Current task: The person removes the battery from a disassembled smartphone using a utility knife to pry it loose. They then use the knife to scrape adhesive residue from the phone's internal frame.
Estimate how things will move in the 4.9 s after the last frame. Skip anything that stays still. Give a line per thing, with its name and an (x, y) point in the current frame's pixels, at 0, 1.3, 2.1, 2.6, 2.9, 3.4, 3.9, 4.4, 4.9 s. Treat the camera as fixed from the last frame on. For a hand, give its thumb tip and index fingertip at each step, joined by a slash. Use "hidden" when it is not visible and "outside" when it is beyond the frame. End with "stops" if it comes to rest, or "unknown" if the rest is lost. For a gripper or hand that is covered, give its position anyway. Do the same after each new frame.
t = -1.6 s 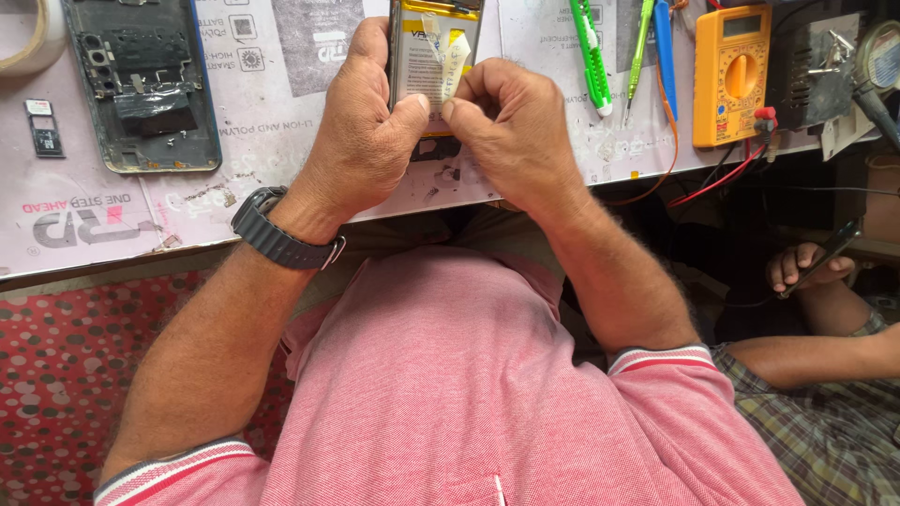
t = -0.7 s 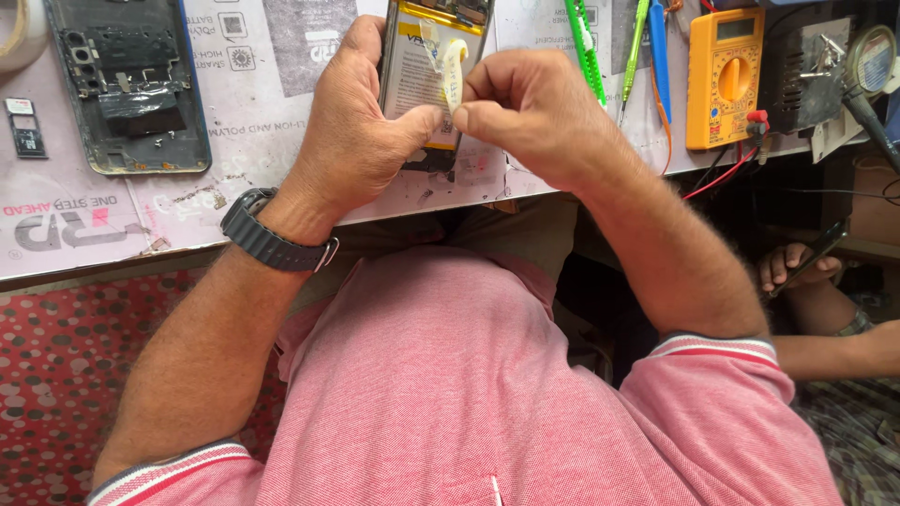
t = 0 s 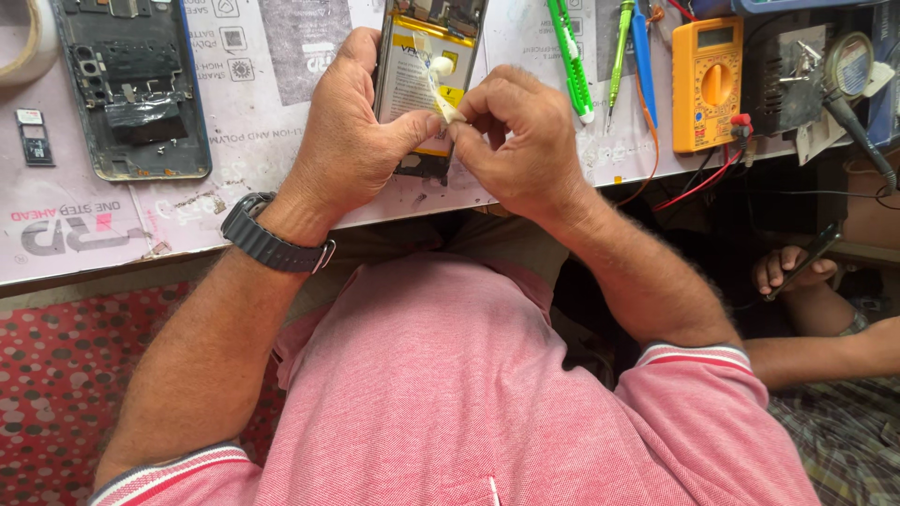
opened smartphone with battery: (426, 73) (428, 82) (441, 78) (442, 75) (440, 75) (426, 66) (416, 53) (429, 60) (416, 71)
whitish adhesive tape strip: (442, 90) (443, 81) (442, 57) (450, 16) (512, 64) (615, 144) (677, 139) (626, 148) (617, 170)
small black speaker cover: (423, 167) (425, 172) (425, 176) (425, 176) (423, 177) (417, 172) (415, 162) (423, 166) (401, 172)
left hand: (438, 117)/(409, 70) (438, 123)/(420, 63) (442, 129)/(421, 72) (439, 128)/(421, 81) (431, 128)/(419, 74) (430, 123)/(417, 64) (425, 116)/(408, 49) (430, 124)/(421, 55) (398, 99)/(407, 55)
right hand: (455, 124)/(469, 121) (472, 94)/(471, 88) (474, 32)/(481, 20) outside unknown

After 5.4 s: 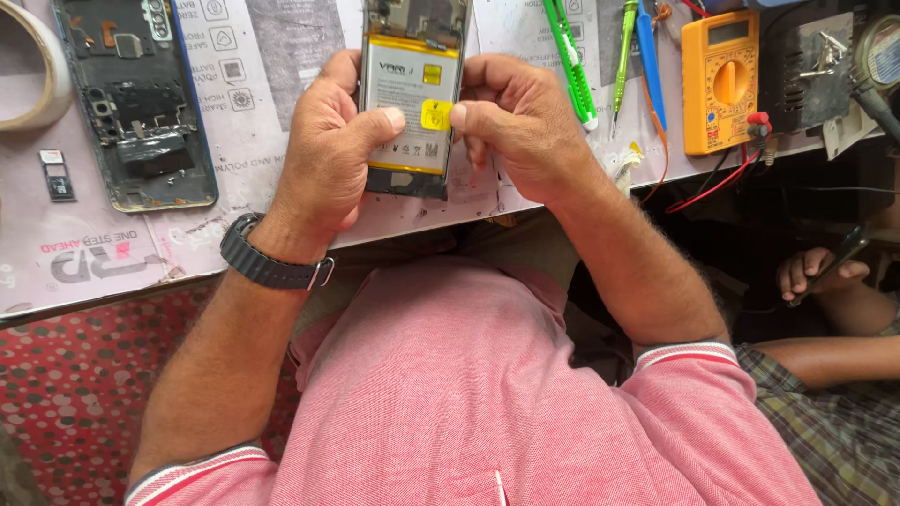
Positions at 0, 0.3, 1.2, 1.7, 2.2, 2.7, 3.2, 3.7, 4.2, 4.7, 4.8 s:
opened smartphone with battery: (412, 82) (396, 74) (383, 73) (394, 76) (389, 111) (388, 121) (391, 119) (387, 122) (395, 115) (410, 112) (410, 112)
small black speaker cover: (406, 184) (418, 172) (411, 174) (411, 180) (413, 190) (396, 191) (393, 190) (439, 164) (484, 139) (475, 126) (475, 125)
left hand: (398, 113)/(401, 63) (396, 109)/(382, 38) (352, 76)/(389, 34) (345, 70)/(396, 42) (332, 72)/(409, 80) (354, 84)/(384, 80) (362, 80)/(379, 83) (357, 78)/(382, 77) (357, 68)/(367, 81) unknown
right hand: (453, 113)/(439, 87) (417, 127)/(456, 86) (426, 96)/(433, 72) (426, 108)/(437, 86) (456, 108)/(454, 95) (407, 197)/(403, 174) (414, 199)/(404, 179) (415, 182)/(413, 169) (496, 122)/(493, 90) (504, 115)/(505, 84) (504, 115)/(502, 79)

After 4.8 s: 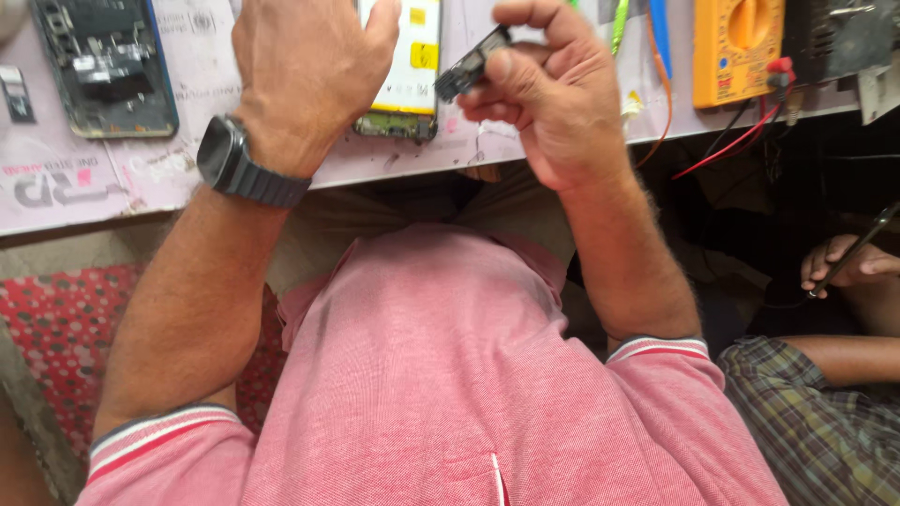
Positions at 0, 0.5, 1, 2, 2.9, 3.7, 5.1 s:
opened smartphone with battery: (409, 48) (409, 48) (409, 48) (409, 48) (404, 31) (385, 47) (402, 77)
small black speaker cover: (471, 65) (430, 52) (205, 104) (59, 62) stops
left hand: (380, 2)/(347, 17) (296, 69)/(280, 55) (15, 165)/outside (363, 170)/(324, 99) (375, 84)/outside (364, 39)/(376, 11) (367, 22)/(405, 51)
right hand: (504, 54)/(504, 15) (467, 57)/(471, 6) (288, 78)/(254, 34) outside outside (446, 101)/(415, 80) (433, 119)/(433, 86)

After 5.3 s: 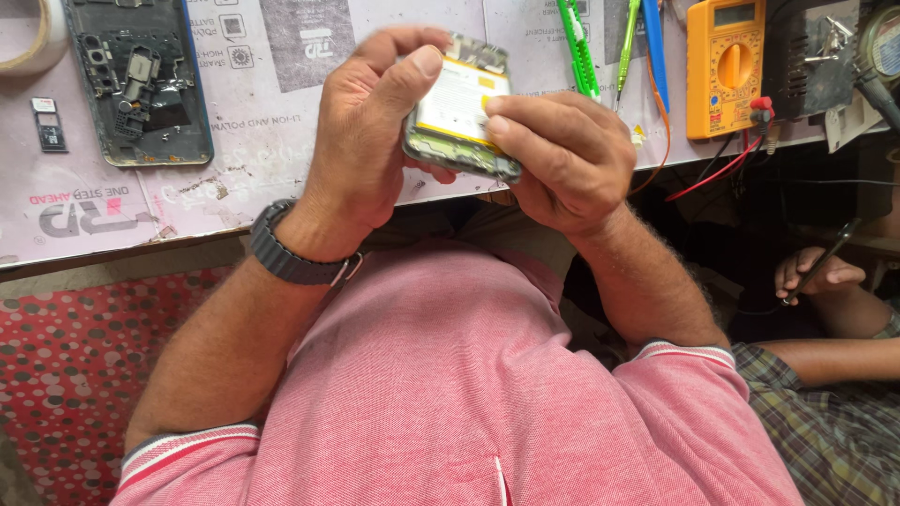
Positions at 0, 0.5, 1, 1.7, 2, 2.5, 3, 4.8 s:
opened smartphone with battery: (461, 98) (481, 82) (431, 64) (414, 90) (419, 97) (419, 90) (402, 102) (387, 104)
green utility knife: (578, 48) (578, 48) (578, 48) (678, 157) (578, 189) (578, 177) (595, 109) hidden
left hand: (414, 54)/(440, 50) (451, 71)/(499, 71) (420, 93)/(446, 54) (407, 96)/(429, 55) (409, 99)/(436, 66) (398, 100)/(430, 62) (391, 119)/(401, 62) (352, 117)/(382, 71)
right hand: (497, 144)/(495, 122) (510, 135)/(510, 131) (562, 63)/(576, 20) (654, 168)/(610, 120) (550, 194)/(547, 162) (541, 184)/(555, 153) (574, 106)/(589, 81) unknown

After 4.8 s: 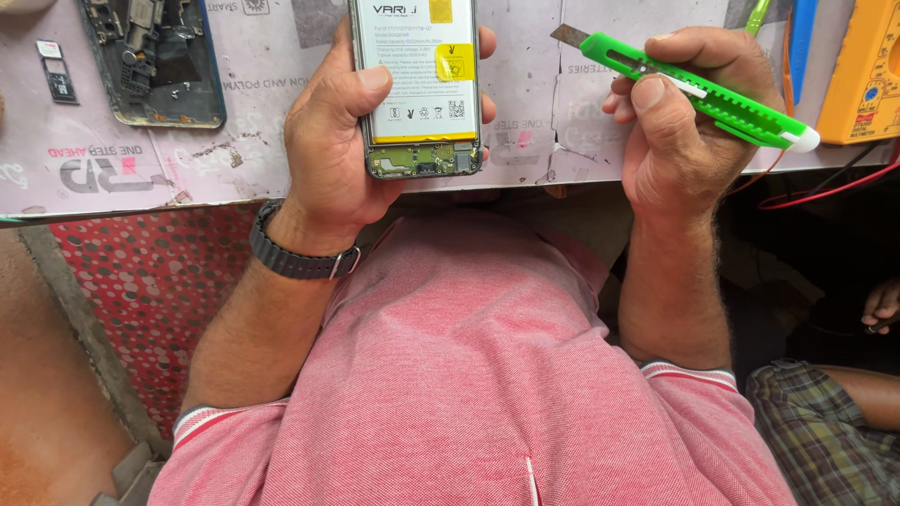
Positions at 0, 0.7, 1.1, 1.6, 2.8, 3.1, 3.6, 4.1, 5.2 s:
green utility knife: hidden (683, 93) (679, 90) (682, 88) (681, 89) (626, 179) (596, 187) (595, 185) (621, 171)
left hand: (375, 72)/(421, 8) (373, 67)/(421, 1) (374, 71)/outside (372, 69)/outside (388, 82)/outside (396, 88)/outside (403, 93)/(418, 4) (402, 93)/outside (393, 87)/outside

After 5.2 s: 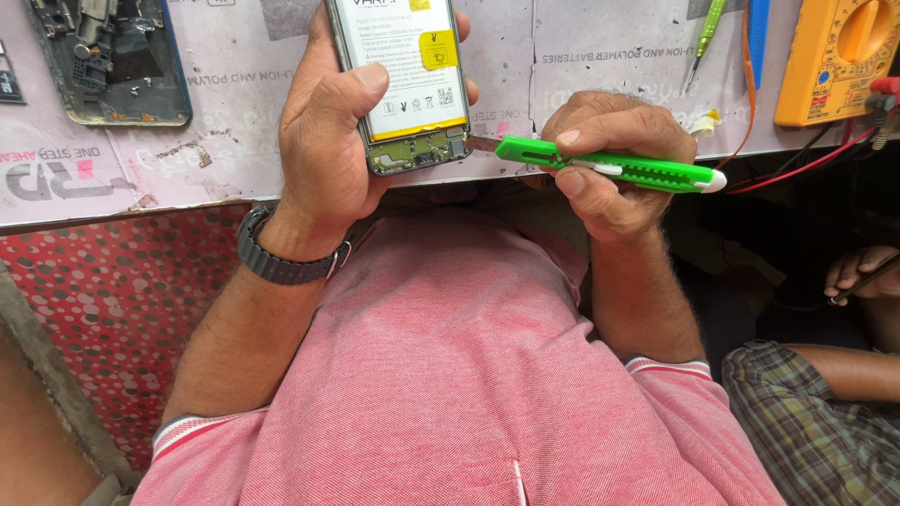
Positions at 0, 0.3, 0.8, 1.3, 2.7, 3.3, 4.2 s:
left hand: (371, 80)/outside (371, 76)/outside (368, 68)/outside stops
right hand: (558, 170)/(571, 138) (558, 170)/(572, 139) (569, 163)/(582, 124) stops

